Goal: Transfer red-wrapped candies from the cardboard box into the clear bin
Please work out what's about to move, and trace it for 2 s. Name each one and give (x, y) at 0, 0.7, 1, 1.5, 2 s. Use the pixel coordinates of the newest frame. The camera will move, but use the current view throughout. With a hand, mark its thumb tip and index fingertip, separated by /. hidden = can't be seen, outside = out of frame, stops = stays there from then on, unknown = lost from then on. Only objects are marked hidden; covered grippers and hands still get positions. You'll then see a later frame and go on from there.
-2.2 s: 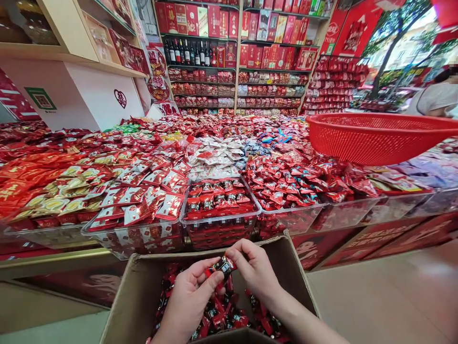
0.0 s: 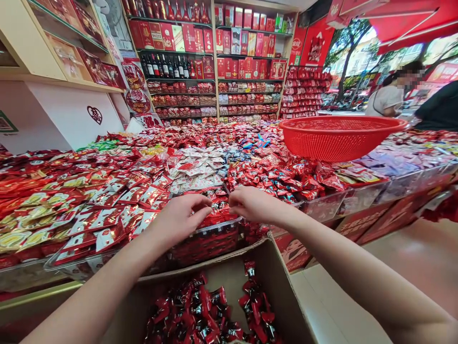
red-wrapped candy: hidden hidden (192, 293) (202, 294) (198, 287)
left hand: (213, 217)/(214, 217) (194, 313)/(194, 310) (195, 323)/(203, 286) (213, 301)/(218, 303) (191, 284)/(203, 276)

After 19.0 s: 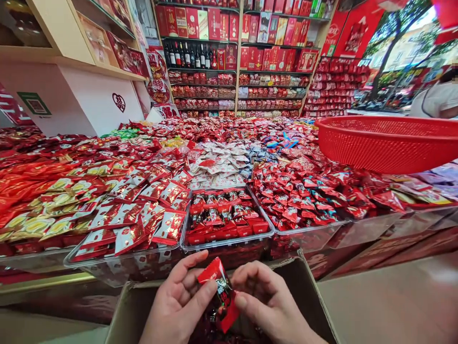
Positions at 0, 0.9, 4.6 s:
red-wrapped candy: (222, 291) (251, 218) hidden
left hand: (216, 283)/(206, 254) (206, 241)/(211, 228) (179, 228)/(168, 204)
right hand: (238, 303)/(237, 293) (260, 233)/(254, 231) (194, 211)/(198, 208)

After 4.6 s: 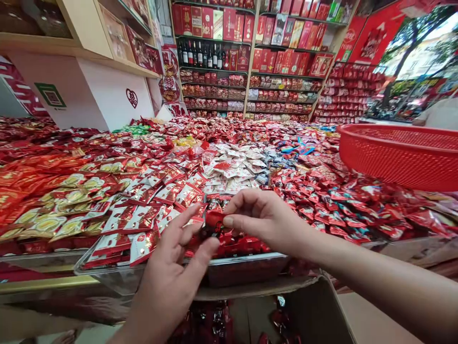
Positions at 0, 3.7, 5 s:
right hand: (226, 221)/(229, 218) (261, 277)/(263, 270) unknown

